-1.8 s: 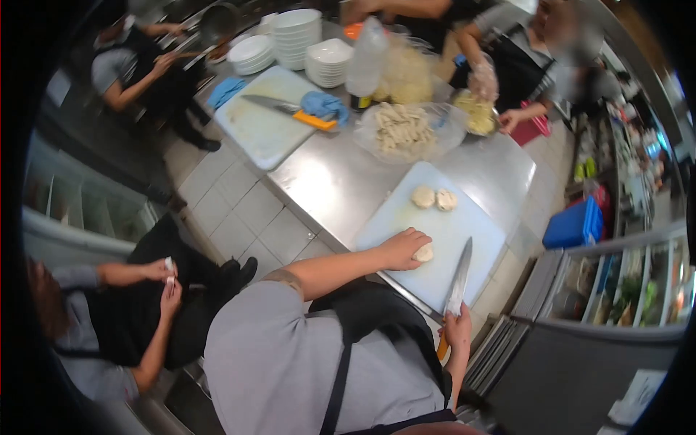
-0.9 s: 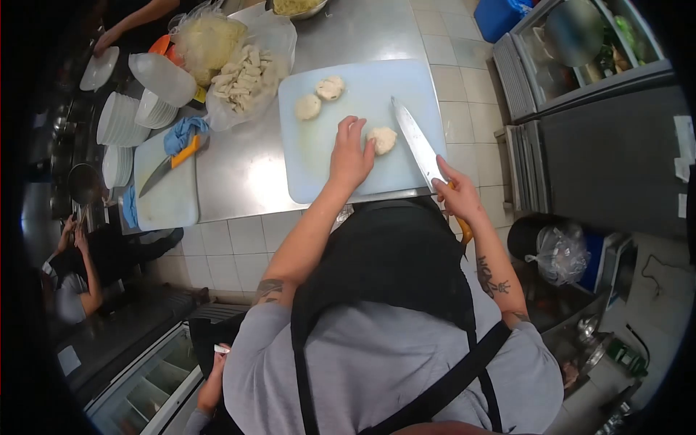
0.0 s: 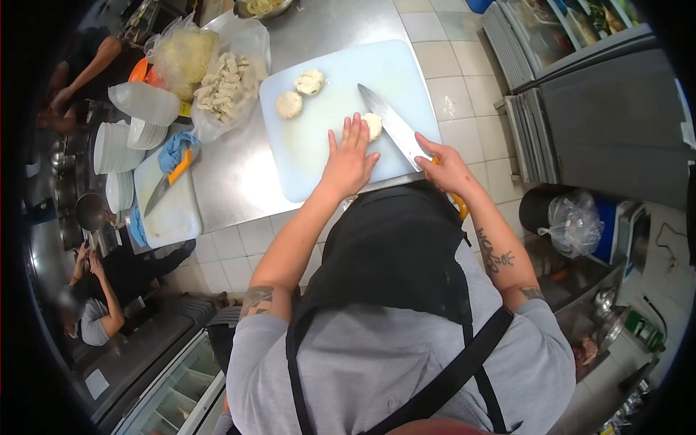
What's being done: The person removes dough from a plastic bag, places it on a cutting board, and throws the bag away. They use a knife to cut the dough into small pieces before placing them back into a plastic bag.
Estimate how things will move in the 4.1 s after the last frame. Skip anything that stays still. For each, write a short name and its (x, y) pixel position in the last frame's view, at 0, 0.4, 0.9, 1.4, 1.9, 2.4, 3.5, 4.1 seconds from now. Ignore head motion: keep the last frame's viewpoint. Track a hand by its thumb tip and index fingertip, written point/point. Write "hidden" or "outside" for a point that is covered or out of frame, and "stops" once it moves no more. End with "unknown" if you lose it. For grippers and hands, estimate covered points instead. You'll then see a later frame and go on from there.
large knife with orange handle: (406, 141) (377, 118) (379, 128) (390, 149) (391, 140) (383, 123) (386, 141) (385, 147)
left hand: (374, 155)/(361, 122) (374, 157)/(360, 124) (374, 157)/(359, 125) (370, 160)/(359, 128) (373, 158)/(357, 125) (371, 141)/(355, 117) (358, 139)/(356, 127) (354, 137)/(353, 130)
right hand: (417, 160)/(416, 137) (389, 137)/(388, 112) (389, 148)/(389, 121) (406, 167)/(396, 140) (406, 156)/(407, 135) (408, 155)/(405, 136) (416, 169)/(416, 161) (420, 179)/(417, 167)

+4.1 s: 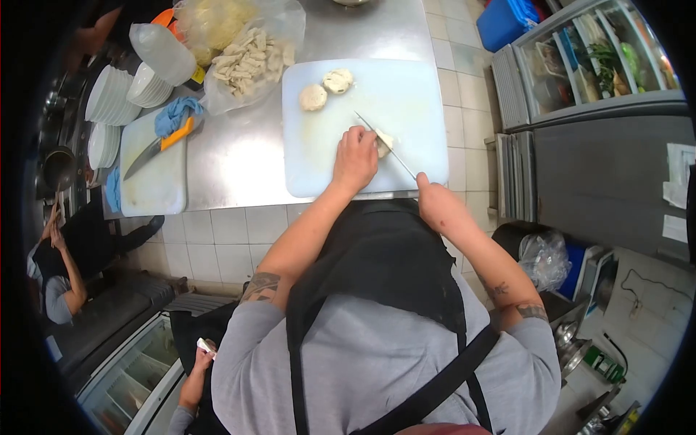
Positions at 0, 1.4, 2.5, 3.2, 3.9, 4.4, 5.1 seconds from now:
large knife with orange handle: (400, 161) (392, 150) (418, 171) (492, 160) (430, 139) (431, 146) (425, 146)
round piece of pale dough: (381, 142) (381, 140) (388, 142) (392, 126) (246, 73) (242, 53) hidden
left hand: (373, 145)/(374, 137) (366, 157)/(367, 145) (383, 179)/(401, 145) (397, 135)/(400, 123) (257, 60)/(255, 62) (265, 48)/(256, 36) (212, 69)/(210, 70)
right hand: (427, 197)/(426, 185) (428, 195)/(407, 158) (443, 189)/(436, 147) (497, 190)/(512, 154) (450, 177)/(456, 143) (448, 181)/(453, 151) (444, 180)/(447, 153)

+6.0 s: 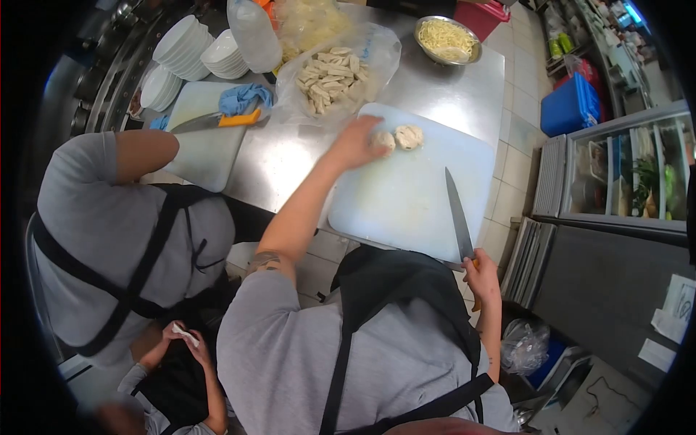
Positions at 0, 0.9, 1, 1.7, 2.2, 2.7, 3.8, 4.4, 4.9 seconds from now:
large knife with orange handle: (461, 228) (461, 240) (461, 240) (459, 242) (462, 243) (465, 240) (463, 246) (456, 234) (448, 206)
round piece of pale dough: (384, 142) (384, 166) (385, 169) (384, 169) (385, 155) (425, 189) (434, 200) stops
left hand: (384, 147)/(381, 120) (386, 184)/(385, 152) (386, 187)/(385, 156) (388, 185)/(385, 157) (388, 160)/(385, 150) (429, 186)/(431, 178) (431, 212)/(430, 182) (426, 222)/(436, 196) (425, 223)/(435, 196)
right hand: (467, 259)/(469, 254) (465, 266)/(471, 258) (465, 267)/(471, 258) (460, 268)/(466, 263) (463, 270)/(467, 267) (462, 277)/(475, 252) (463, 260)/(467, 251) (457, 251)/(466, 231) (449, 220)/(457, 199)

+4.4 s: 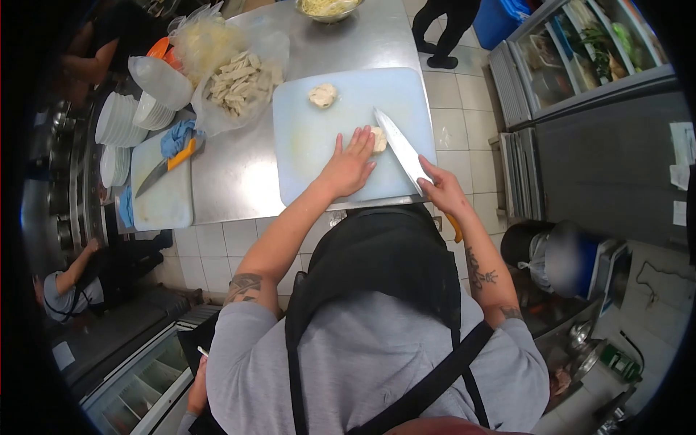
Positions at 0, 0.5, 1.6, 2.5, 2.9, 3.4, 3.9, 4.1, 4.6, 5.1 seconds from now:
large knife with orange handle: (410, 163) (388, 139) (384, 159) (409, 140) (387, 148) (395, 144) (390, 135) (380, 143) (398, 130) (380, 146)
left hand: (372, 164)/(371, 135) (371, 166)/(369, 136) (369, 162)/(375, 130) (373, 162)/(374, 127) (373, 159)/(370, 129) (373, 156)/(364, 133) (371, 154)/(361, 133) (365, 156)/(358, 136) (368, 154)/(359, 137) (362, 148)/(361, 134)
right hand: (419, 180)/(419, 156) (395, 152)/(394, 129) (393, 177)/(388, 149) (422, 168)/(425, 155) (407, 177)/(404, 165) (410, 172)/(411, 166) (407, 164)/(410, 159) (399, 172)/(400, 166) (412, 165)/(413, 153) (401, 173)/(402, 164)

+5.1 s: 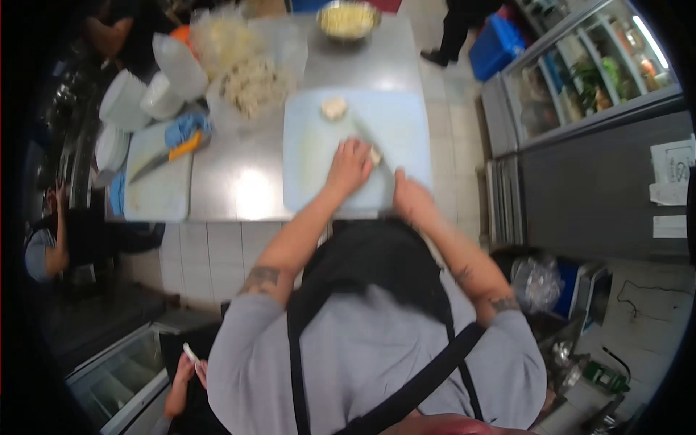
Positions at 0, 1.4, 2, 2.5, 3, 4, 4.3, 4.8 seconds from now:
large knife with orange handle: (383, 161) (391, 179) (387, 170) (384, 178) (383, 174) (412, 196) (452, 201) (431, 183)
left hand: (367, 160)/(368, 147) (362, 158)/(364, 149) (358, 160)/(359, 151) (357, 159)/(359, 151) (354, 163)/(354, 156) (365, 190)/(376, 162) (388, 181)/(387, 141) (387, 175)/(381, 155)
right hand: (400, 187)/(401, 179) (414, 215)/(414, 204) (410, 207)/(410, 197) (405, 211)/(404, 197) (407, 206)/(408, 198) (439, 223)/(438, 203) (465, 234)/(472, 217) (438, 203)/(436, 205)

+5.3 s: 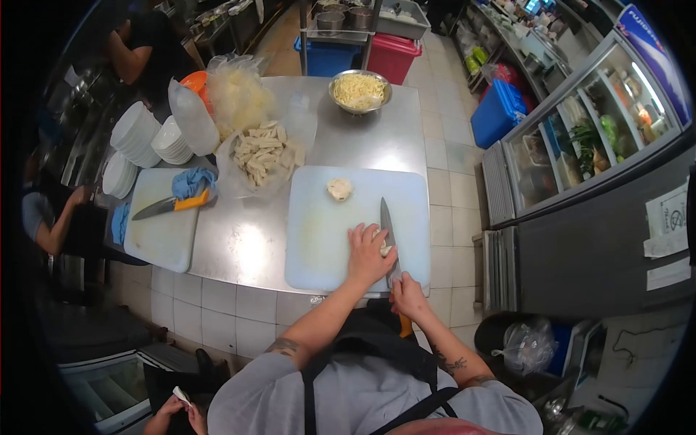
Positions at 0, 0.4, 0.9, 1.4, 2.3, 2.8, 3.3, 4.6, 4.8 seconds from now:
large knife with orange handle: (393, 259) (369, 242) (375, 231) (442, 253) (419, 236) (411, 217) (410, 221) (415, 252) (418, 259)
round piece of pale dough: (382, 244) (365, 241) (340, 232) (252, 149) hidden hidden hidden hidden hidden
round piece of pale dough: (340, 189) (340, 189) (340, 189) (340, 189) (340, 189) (340, 189) (340, 189) (368, 238) (370, 238)
left hand: (394, 250)/(384, 232) (375, 239)/(370, 228) (322, 224)/(333, 215) (259, 147)/(249, 137) (351, 258)/(344, 251) (352, 256)/(343, 250) (338, 230)/(332, 235) (362, 250)/(372, 227) (354, 245)/(369, 222)
right hand: (393, 280)/(396, 286) (360, 286)/(365, 275) (365, 275)/(373, 247) (431, 282)/(443, 265) (412, 263)/(419, 248) (402, 239)/(410, 228) (402, 241)/(409, 231) (421, 263)/(421, 271) (424, 266)/(422, 260)

